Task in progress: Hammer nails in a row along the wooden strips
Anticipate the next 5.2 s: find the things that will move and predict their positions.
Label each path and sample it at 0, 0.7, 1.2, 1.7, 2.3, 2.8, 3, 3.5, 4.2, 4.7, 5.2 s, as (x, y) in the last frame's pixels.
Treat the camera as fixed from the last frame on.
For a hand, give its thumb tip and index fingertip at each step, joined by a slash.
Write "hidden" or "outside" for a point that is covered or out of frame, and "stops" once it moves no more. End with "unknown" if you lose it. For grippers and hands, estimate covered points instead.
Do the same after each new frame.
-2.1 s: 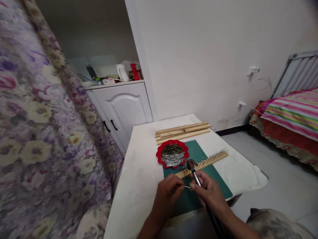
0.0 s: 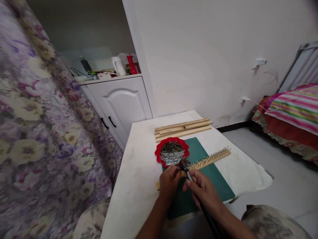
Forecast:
claw hammer: (189, 177) (189, 177) (195, 173) (194, 170) (194, 170) (193, 171) (192, 172) (191, 170) (194, 174) (201, 170) (201, 171)
metal nail: hidden hidden hidden hidden hidden hidden (168, 157) (171, 167) (182, 178) (180, 173) (181, 173)
left hand: (179, 172)/(181, 172) (178, 173)/(181, 173) (172, 163)/(173, 164) (171, 161)/(173, 161) (169, 162)/(172, 161) (169, 161)/(171, 162) (167, 161)/(169, 163) (169, 169)/(173, 171) (178, 177)/(178, 177) (179, 175)/(181, 176) (179, 174)/(182, 175)
right hand: (186, 178)/(187, 180) (185, 179)/(186, 181) (191, 174)/(192, 181) (190, 172)/(191, 177) (189, 171)/(190, 175) (189, 171)/(190, 175) (188, 172)/(189, 176) (185, 172)/(189, 174) (188, 174)/(190, 174) (196, 170)/(197, 170) (195, 171)/(197, 173)

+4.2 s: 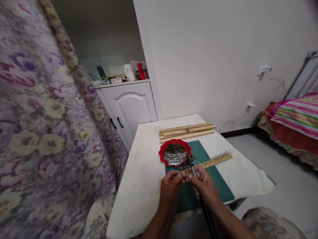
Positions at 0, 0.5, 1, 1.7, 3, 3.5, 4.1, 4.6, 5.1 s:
claw hammer: (194, 173) (201, 169) (200, 170) (190, 179) (196, 173) (195, 174) (195, 172) (194, 174) (197, 173)
metal nail: hidden hidden hidden hidden hidden hidden (177, 170) (184, 178) (178, 170)
left hand: (180, 175)/(179, 174) (180, 173)/(182, 175) (181, 173)/(184, 174) (180, 175)/(183, 178) (174, 159)/(175, 162) (170, 160)/(171, 162) (174, 171)/(177, 174) (183, 179)/(182, 179) (177, 171)/(177, 173)
right hand: (189, 172)/(190, 173) (196, 168)/(197, 169) (195, 169)/(197, 172) (187, 180)/(187, 182) (192, 174)/(193, 177) (191, 175)/(192, 177) (189, 173)/(192, 175) (188, 175)/(191, 176) (192, 172)/(194, 175)

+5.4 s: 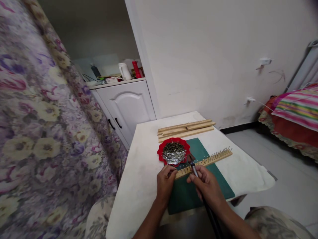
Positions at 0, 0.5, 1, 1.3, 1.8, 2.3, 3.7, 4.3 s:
claw hammer: (195, 172) (194, 173) (193, 173) (192, 173) (184, 176) (184, 178) (201, 171) (200, 171)
left hand: (176, 171)/(177, 173) (177, 171)/(178, 173) (176, 171)/(179, 172) (177, 171)/(179, 173) (175, 173)/(178, 174) (175, 173)/(178, 174) (173, 161)/(174, 161) (175, 157)/(175, 158)
right hand: (190, 173)/(192, 176) (188, 174)/(191, 176) (187, 174)/(190, 175) (187, 175)/(190, 176) (180, 179)/(181, 180) (180, 180)/(181, 180) (196, 171)/(197, 173) (195, 171)/(196, 173)

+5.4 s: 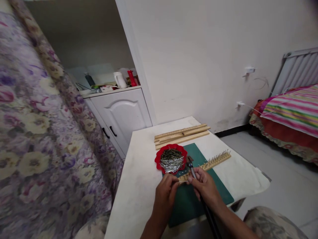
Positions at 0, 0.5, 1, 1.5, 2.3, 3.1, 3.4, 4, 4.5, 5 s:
claw hammer: (194, 174) (196, 173) (200, 175) (191, 185) (192, 184) (193, 184) (193, 183) (195, 178) (198, 181) (198, 180)
metal nail: (182, 182) (176, 177) (181, 179) (181, 179) (181, 180) hidden hidden hidden hidden hidden
metal nail: hidden hidden hidden hidden hidden hidden hidden (185, 187) (187, 190) (173, 177)
left hand: (178, 182)/(179, 186) (176, 178)/(176, 179) (180, 180)/(182, 182) (180, 181)/(183, 182) (179, 182)/(182, 182) (167, 165)/(167, 167) (164, 168)/(165, 169) (179, 189)/(180, 193) (186, 191)/(186, 191) (174, 179)/(174, 181)
right hand: (188, 175)/(191, 176) (191, 174)/(192, 176) (195, 175)/(196, 177) (188, 187)/(189, 188) (188, 187)/(189, 188) (188, 187)/(189, 188) (189, 186)/(190, 187) (189, 179)/(192, 180) (191, 181)/(194, 181) (191, 180)/(193, 181)

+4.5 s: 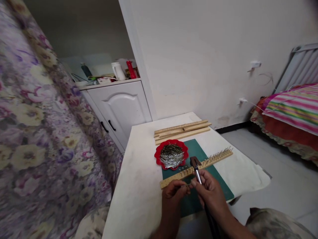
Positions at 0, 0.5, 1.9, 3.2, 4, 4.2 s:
claw hammer: (199, 177) (199, 176) (184, 182) (194, 176) (193, 176) (193, 173)
metal nail: (188, 186) (173, 173) (176, 175) hidden hidden hidden
left hand: (186, 187)/(186, 187) (173, 175)/(174, 176) (174, 176)/(177, 177) (168, 159)/(169, 160) (166, 166)/(168, 167) (177, 180)/(180, 182)
right hand: (192, 178)/(194, 177) (192, 177)/(194, 177) (180, 185)/(180, 186) (190, 178)/(191, 180) (187, 177)/(190, 178) (186, 174)/(190, 176)

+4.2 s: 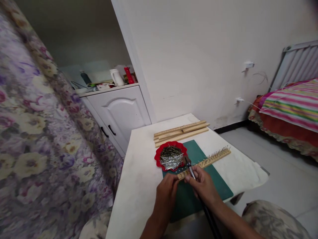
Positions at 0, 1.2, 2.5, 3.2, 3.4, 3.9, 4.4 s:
claw hammer: (192, 173) (196, 213) (182, 188) (183, 189) (184, 199) (187, 205) (187, 203)
metal nail: (181, 179) (176, 176) (177, 178) (177, 178) (175, 178) hidden hidden
left hand: (177, 181)/(180, 183) (175, 177)/(178, 179) (176, 179)/(180, 180) (175, 179)/(180, 181) (173, 179)/(177, 181) (163, 162)/(164, 163) (161, 162)/(163, 164)
right hand: (185, 175)/(189, 177) (190, 213)/(192, 214) (180, 190)/(180, 196) (181, 192)/(181, 202) (182, 201)/(184, 214) (184, 207)/(185, 219) (185, 206)/(185, 220)

